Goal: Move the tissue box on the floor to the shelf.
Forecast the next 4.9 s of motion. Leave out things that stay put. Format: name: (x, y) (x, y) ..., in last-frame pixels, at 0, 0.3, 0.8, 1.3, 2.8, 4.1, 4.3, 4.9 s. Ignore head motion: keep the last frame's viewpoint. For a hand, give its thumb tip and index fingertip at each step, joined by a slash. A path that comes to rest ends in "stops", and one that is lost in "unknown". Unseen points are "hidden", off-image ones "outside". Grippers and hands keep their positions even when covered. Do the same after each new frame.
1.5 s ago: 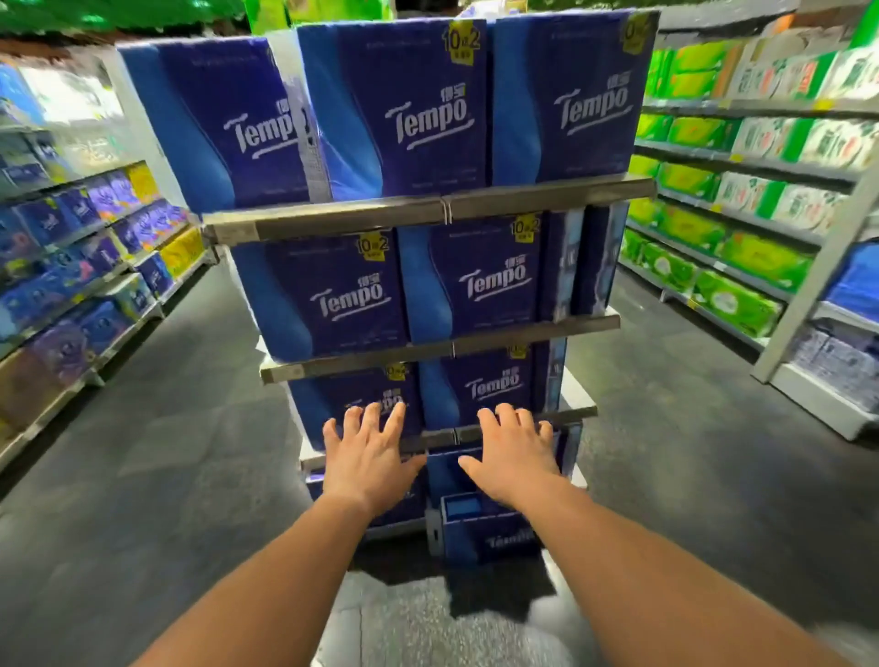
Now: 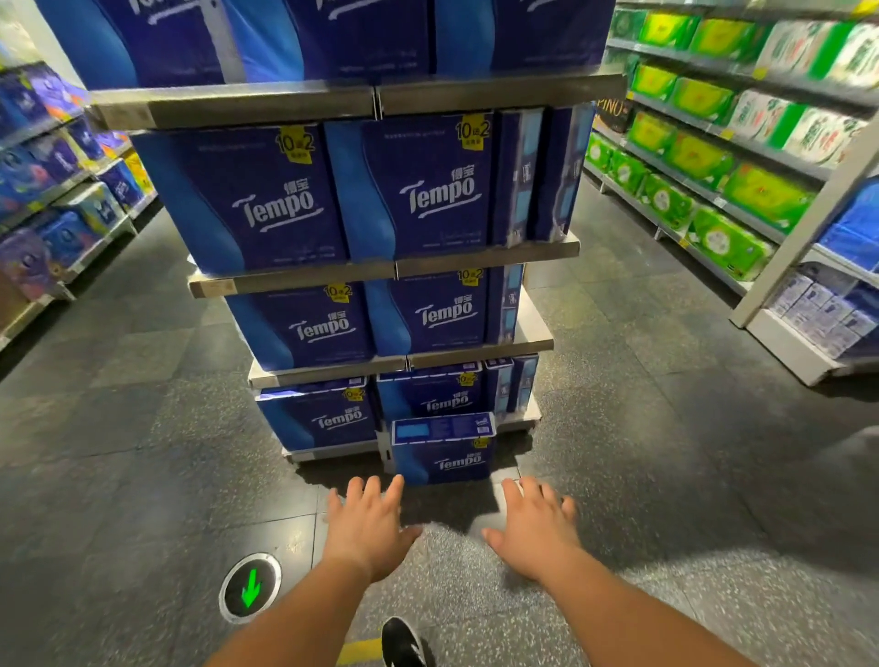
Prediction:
blue Tempo tissue pack: (444, 450) (444, 450) (444, 450) (444, 445) (435, 418) (195, 191) outside outside
left hand: (422, 520)/(398, 471) (427, 429)/(410, 399) (441, 404)/(418, 391) (437, 444)/(416, 413) (402, 411)/(396, 372) (2, 237)/outside outside outside
right hand: (482, 526)/(503, 481) (470, 429)/(492, 402) (472, 419)/(487, 399) (465, 440)/(479, 414) (460, 407)/(468, 364) (200, 219)/(234, 81) outside outside

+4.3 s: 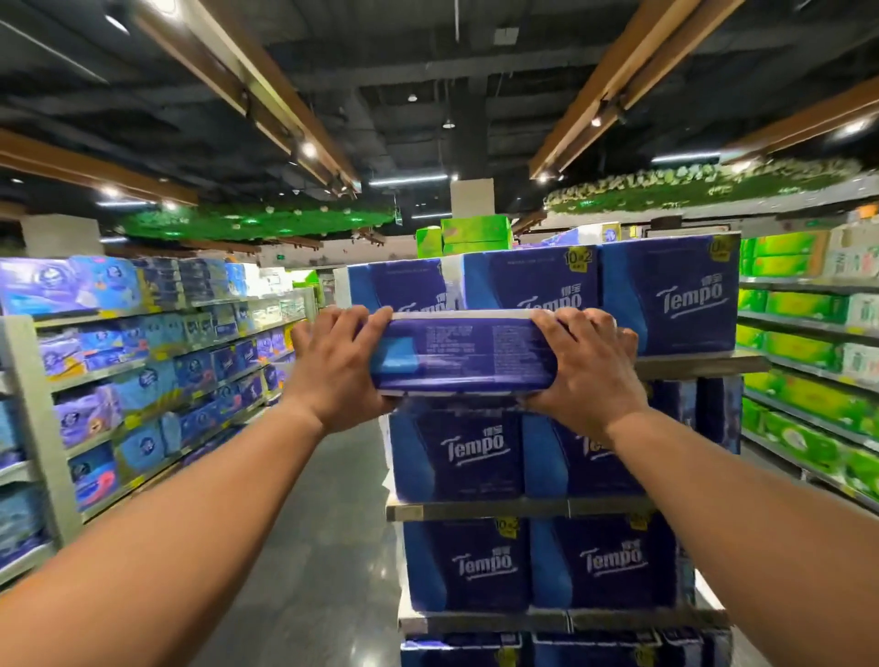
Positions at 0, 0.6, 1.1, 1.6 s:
blue Tempo tissue pack: (464, 358) (388, 303) (393, 309) (396, 318)
left hand: (411, 398)/(381, 315) (351, 327)/(331, 275) (361, 299)/(359, 258) (378, 282)/(368, 260)
right hand: (512, 398)/(539, 318) (418, 317)/(434, 273) (418, 295)/(425, 253) (408, 279)/(427, 256)

